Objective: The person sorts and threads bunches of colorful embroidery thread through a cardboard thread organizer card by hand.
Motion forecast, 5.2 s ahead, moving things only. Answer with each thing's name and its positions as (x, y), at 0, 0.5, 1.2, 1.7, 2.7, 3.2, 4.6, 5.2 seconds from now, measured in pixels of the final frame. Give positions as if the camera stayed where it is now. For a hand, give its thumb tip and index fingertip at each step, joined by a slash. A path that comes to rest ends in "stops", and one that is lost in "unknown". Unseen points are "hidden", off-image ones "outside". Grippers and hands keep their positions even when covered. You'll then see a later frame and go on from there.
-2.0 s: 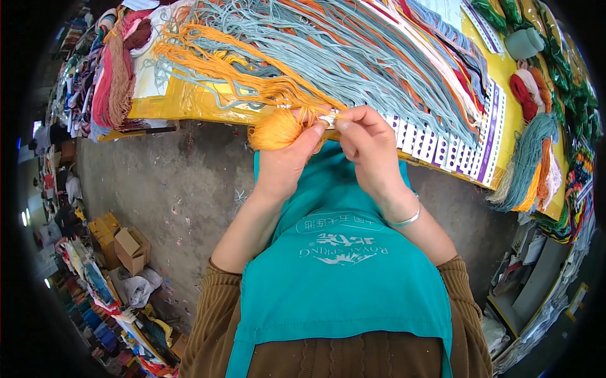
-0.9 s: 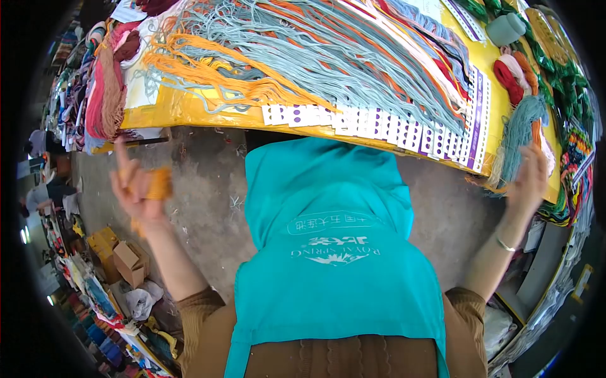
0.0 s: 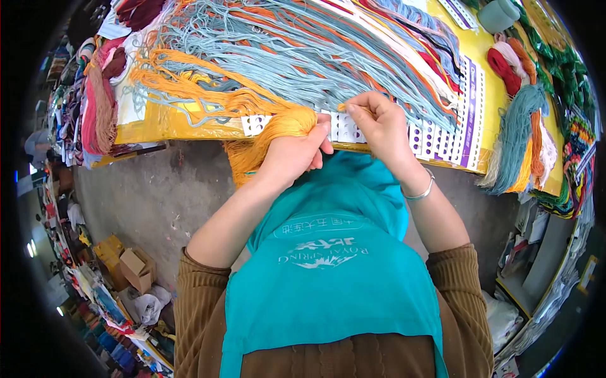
large orange thread skein: (276, 132) (279, 122) (267, 119) (277, 123) (264, 137) (274, 118) (225, 158) (171, 124)
thin bunch of orange threads: (345, 107) (350, 116) (320, 118) (331, 124) (316, 115) (338, 117) (264, 115) (236, 85)
left hand: (328, 122)/(331, 125) (327, 117)/(326, 121) (307, 116)/(308, 123) (326, 127)/(326, 136) (280, 97)/(287, 114) (324, 114)/(327, 108) (166, 120)/(173, 121) (138, 63)/(145, 65)
right hand: (350, 109)/(350, 109) (346, 115)/(347, 114) (339, 118)/(342, 112) (328, 118)/(341, 110) (335, 108)/(342, 104) (333, 110)/(341, 104) (333, 104)/(338, 106) (347, 123)/(342, 110)

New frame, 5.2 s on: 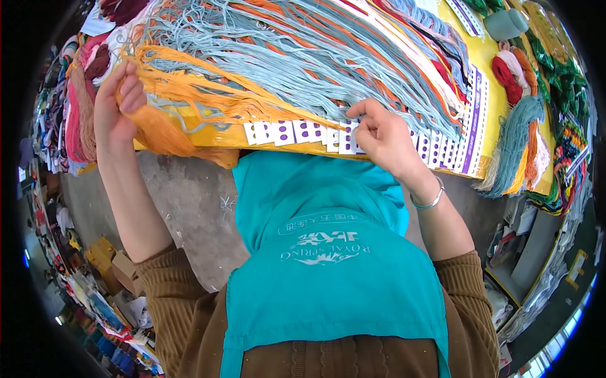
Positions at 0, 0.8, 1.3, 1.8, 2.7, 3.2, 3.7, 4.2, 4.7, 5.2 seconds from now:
large orange thread skein: (166, 135) (169, 172) (114, 133) (86, 153) (264, 173) (268, 170) (271, 173) (277, 178) (263, 171) (266, 168)
thin bunch of orange threads: (237, 87) (230, 80) (230, 80) (230, 80) (249, 77) (280, 43) (278, 50) (276, 62) stops
left hand: (124, 65)/(132, 68) (125, 145)/(147, 104) (50, 86)/(55, 73) (37, 152)/(40, 135) (326, 170)/(334, 153) (328, 163)/(332, 141) unknown
right hand: (361, 134)/(355, 120) (352, 130)/(349, 120) (354, 125)/(352, 121) (328, 130)/(333, 119) (289, 91)/(290, 87) outside unknown

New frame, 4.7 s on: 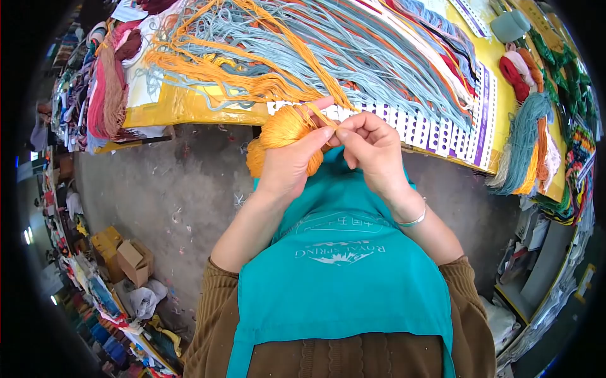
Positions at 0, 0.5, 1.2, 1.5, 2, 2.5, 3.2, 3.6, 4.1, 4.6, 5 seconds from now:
large orange thread skein: (282, 134) (286, 132) (284, 130) (236, 149) (160, 188) (267, 152) (314, 117) (321, 110) (309, 106) (321, 107) (323, 102)
thin bunch of orange threads: (324, 117) (330, 119) (336, 119) (367, 146) (501, 213) (385, 140) (392, 108) (393, 107) (365, 104) (380, 111) (374, 103)
left hand: (328, 130)/(329, 102) (331, 128)/(331, 100) (328, 126)/(331, 106) (179, 115)/(179, 122) (93, 192)/(98, 206) (336, 145)/(347, 129) (367, 116)/(367, 112) (372, 111)/(371, 109) (355, 105)/(354, 109) (372, 108)/(379, 121) (366, 101)/(378, 112)
right hand: (342, 131)/(341, 130) (348, 128)/(349, 128) (346, 134)/(347, 136) (476, 121)/(472, 134) (567, 206)/(568, 202) (393, 149)/(387, 121) (387, 108)/(386, 107) (387, 110)/(387, 109) (379, 112)/(382, 107) (374, 108)/(381, 105) (379, 107)/(381, 104)

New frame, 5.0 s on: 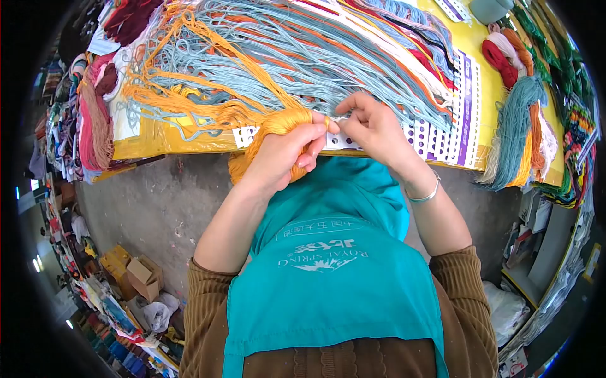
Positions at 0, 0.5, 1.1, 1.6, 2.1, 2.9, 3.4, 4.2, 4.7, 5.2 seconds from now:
large orange thread skein: (275, 130) (275, 127) (217, 153) (176, 129) (251, 171) (261, 171) (262, 171) (259, 166) (242, 164) (171, 192)
thin bunch of orange threads: (328, 123) (339, 118) (262, 113) (223, 107) stops
thin bunch of orange threads: hidden hidden hidden hidden hidden (291, 140) (293, 143) (296, 144) (310, 159) (442, 204)
left hand: (318, 123)/(335, 130) (326, 121)/(334, 141) (186, 98)/(182, 112) (143, 88)/(173, 69) (248, 147)/(287, 121) (257, 143)/(297, 124) (265, 143)/(303, 126) (280, 148)/(302, 131) (267, 154)/(288, 154) (95, 202)/(97, 214)
right hand: (340, 123)/(344, 117) (334, 116)/(340, 114) (347, 126)/(346, 114) (347, 127)/(344, 114) (282, 163)/(277, 156) (303, 152)/(299, 148) (283, 161)/(281, 154) (305, 154)/(306, 152) (326, 165)/(323, 168) (540, 196)/(536, 203)

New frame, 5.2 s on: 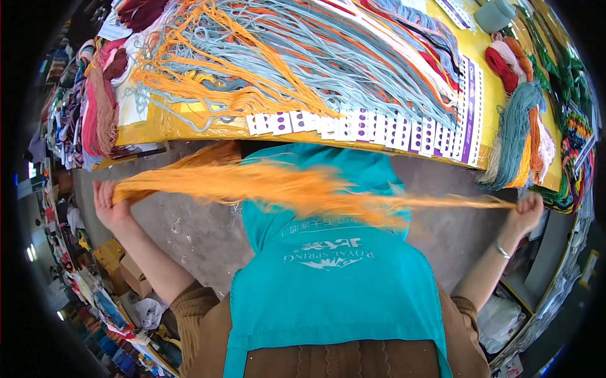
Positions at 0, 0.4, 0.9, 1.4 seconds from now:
large orange thread skein: (175, 180) (155, 191) (292, 143) (296, 127)
thin bunch of orange threads: (445, 202) (483, 210) (366, 148) (381, 114)
left hand: (96, 184)/(96, 197) (107, 186)/(113, 156) (351, 142)/(352, 144) (351, 121)/(352, 117)
right hand: (539, 195)/(535, 201) (510, 170)/(512, 161) (364, 158)/(357, 131) (378, 116)/(377, 115)

